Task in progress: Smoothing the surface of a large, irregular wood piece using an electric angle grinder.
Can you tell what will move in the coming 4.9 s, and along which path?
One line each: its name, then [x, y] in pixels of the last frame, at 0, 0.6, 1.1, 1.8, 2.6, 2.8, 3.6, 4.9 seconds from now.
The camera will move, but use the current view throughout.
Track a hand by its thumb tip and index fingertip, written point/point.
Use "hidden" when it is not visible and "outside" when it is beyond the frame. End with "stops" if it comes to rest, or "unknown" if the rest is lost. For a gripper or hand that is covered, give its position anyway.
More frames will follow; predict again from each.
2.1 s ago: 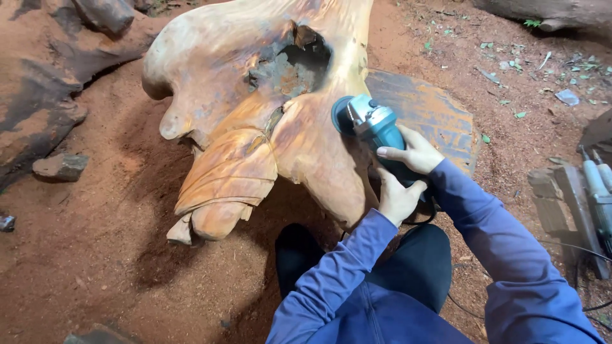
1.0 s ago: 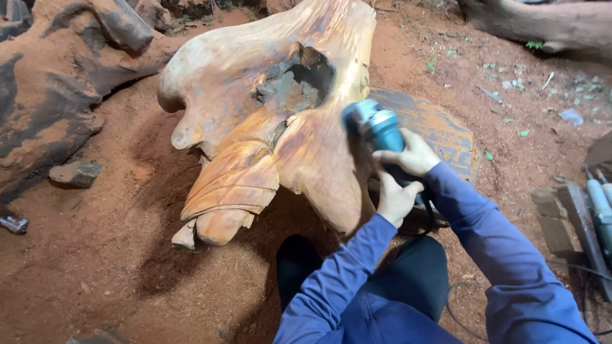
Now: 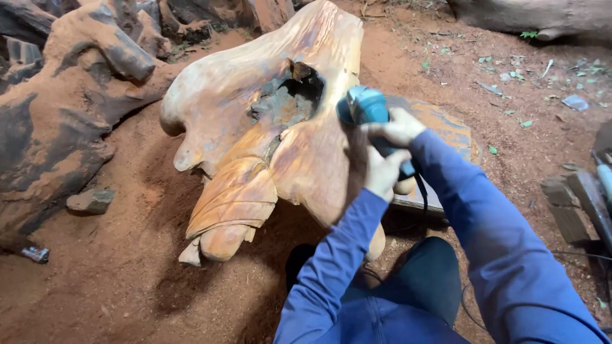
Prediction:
teal and silver angle grinder: [373, 115] [375, 156] [366, 161] [378, 161] [390, 161] [382, 171] [387, 171] [394, 179]
left hand: [412, 154]/[391, 141] [420, 201]/[389, 183] [416, 204]/[378, 184] [423, 208]/[394, 187] [432, 211]/[398, 190] [430, 219]/[395, 197] [437, 221]/[390, 198] [434, 231]/[408, 206]
right hand: [361, 132]/[371, 124] [371, 178]/[377, 154] [362, 187]/[366, 155] [375, 184]/[381, 151] [384, 185]/[393, 162] [382, 198]/[388, 169] [387, 197]/[390, 173] [394, 208]/[415, 190]

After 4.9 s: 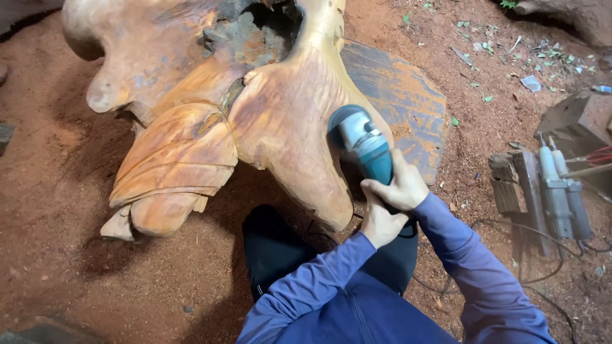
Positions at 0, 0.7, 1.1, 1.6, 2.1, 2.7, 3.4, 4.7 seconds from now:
teal and silver angle grinder: [369, 148] [389, 153] [378, 162] [368, 165] [374, 172] [380, 185] [383, 175] [399, 168]
left hand: [406, 208]/[381, 179] [414, 219]/[390, 185] [409, 222]/[403, 202] [410, 224]/[393, 203] [418, 229]/[410, 199] [395, 202]/[391, 199] [401, 193]/[391, 190] [421, 193]/[409, 184]
right hand: [366, 181]/[388, 161] [378, 182]/[403, 164] [372, 190]/[395, 166] [364, 197]/[385, 172] [371, 205]/[392, 180] [390, 214]/[399, 184] [389, 207]/[400, 177] [403, 197]/[414, 177]

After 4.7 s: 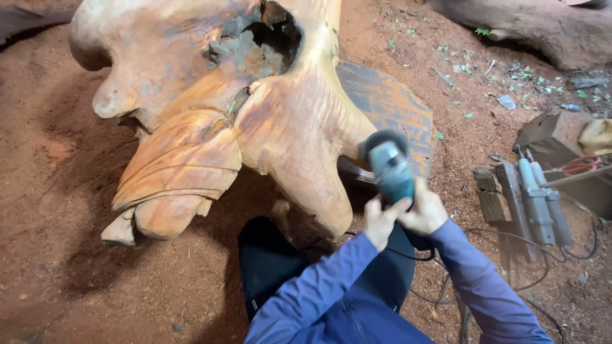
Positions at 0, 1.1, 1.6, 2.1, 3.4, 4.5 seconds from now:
teal and silver angle grinder: [393, 174] [409, 188] [418, 191] [371, 207] [352, 166] [367, 173]
left hand: [415, 196]/[403, 189] [424, 212]/[412, 213] [387, 261]/[380, 248] outside [382, 203]/[334, 177] [416, 204]/[356, 185]
right hand: [397, 202]/[407, 183] [411, 213]/[420, 196] [403, 212]/[416, 193] [369, 225]/[371, 209] [341, 173]/[348, 183] [357, 179]/[361, 192]

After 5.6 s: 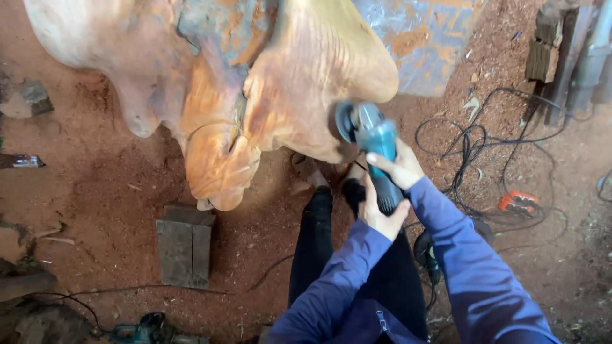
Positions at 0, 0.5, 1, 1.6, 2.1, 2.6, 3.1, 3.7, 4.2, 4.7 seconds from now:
teal and silver angle grinder: [377, 145] [387, 158] [365, 134] [373, 143] [376, 154] [381, 143] [391, 145] [397, 153] [397, 146] [389, 137]
left hand: [406, 204]/[365, 172] [416, 204]/[379, 179] [404, 184]/[362, 161] [407, 197]/[368, 170] [406, 202]/[369, 177] [416, 191]/[376, 169] [427, 189]/[387, 166] [428, 191]/[390, 171] [433, 182]/[392, 164] [427, 178]/[385, 160]
right hand: [367, 154]/[378, 144] [376, 162]/[387, 156] [360, 149]/[367, 131] [365, 160]/[373, 140] [366, 164]/[375, 152] [373, 155]/[381, 140] [382, 154]/[386, 144] [386, 158]/[391, 150] [387, 153]/[389, 145] [378, 147]/[380, 138]

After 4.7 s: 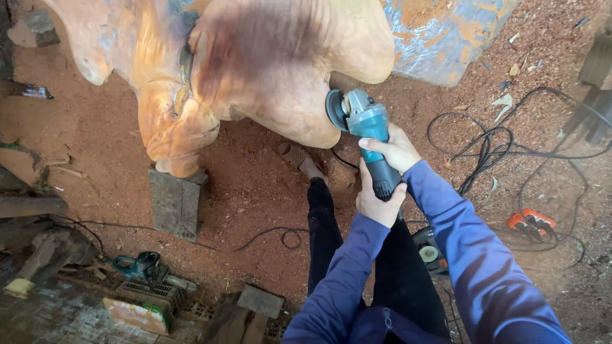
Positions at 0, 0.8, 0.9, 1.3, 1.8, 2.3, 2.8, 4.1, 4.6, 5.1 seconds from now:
teal and silver angle grinder: [370, 132] [374, 132] [379, 135] [375, 133] [380, 143] [351, 134] [367, 148] [364, 165] [356, 169] [357, 168]
left hand: [402, 188]/[361, 158] [408, 186]/[365, 155] [412, 188]/[372, 158] [407, 185]/[366, 159] [404, 194]/[368, 164] [380, 193]/[343, 163] [383, 210]/[351, 173] [374, 223]/[349, 186] [359, 224]/[339, 187] [352, 225]/[336, 185]
right hand: [354, 142]/[363, 131] [362, 139]/[367, 131] [366, 144]/[372, 136] [362, 143]/[368, 137] [363, 150]/[374, 142] [331, 150]/[355, 122] [355, 161]/[369, 142] [346, 176]/[367, 160] [340, 179]/[362, 164] [338, 174]/[360, 167]

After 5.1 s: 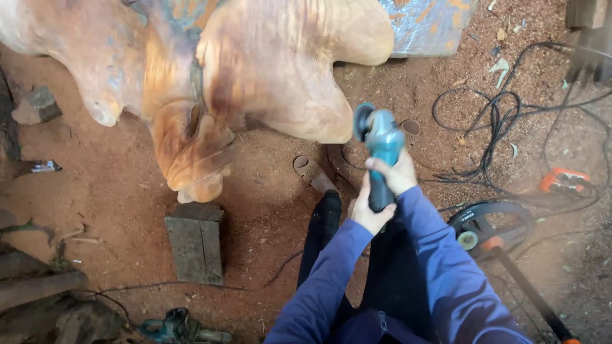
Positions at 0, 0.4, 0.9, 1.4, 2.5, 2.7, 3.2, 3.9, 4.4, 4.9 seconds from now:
teal and silver angle grinder: [382, 149] [376, 148] [353, 135] [342, 126] [379, 146] [383, 135] [377, 129] [386, 105] [380, 96] [378, 91]
left hand: [393, 207]/[365, 172] [381, 210]/[357, 172] [366, 200]/[339, 163] [359, 199]/[329, 157] [403, 198]/[366, 166] [408, 178]/[378, 160] [414, 179]/[373, 155] [429, 138]/[385, 134] [436, 106]/[388, 117] [439, 100]/[386, 112]
right hand: [364, 159]/[384, 149] [353, 161]/[379, 148] [329, 147]/[358, 131] [325, 142]/[350, 127] [368, 165]/[389, 146] [379, 158]/[400, 136] [374, 152]/[390, 126] [389, 129]/[389, 97] [394, 120]/[382, 84] [381, 114]/[369, 77]

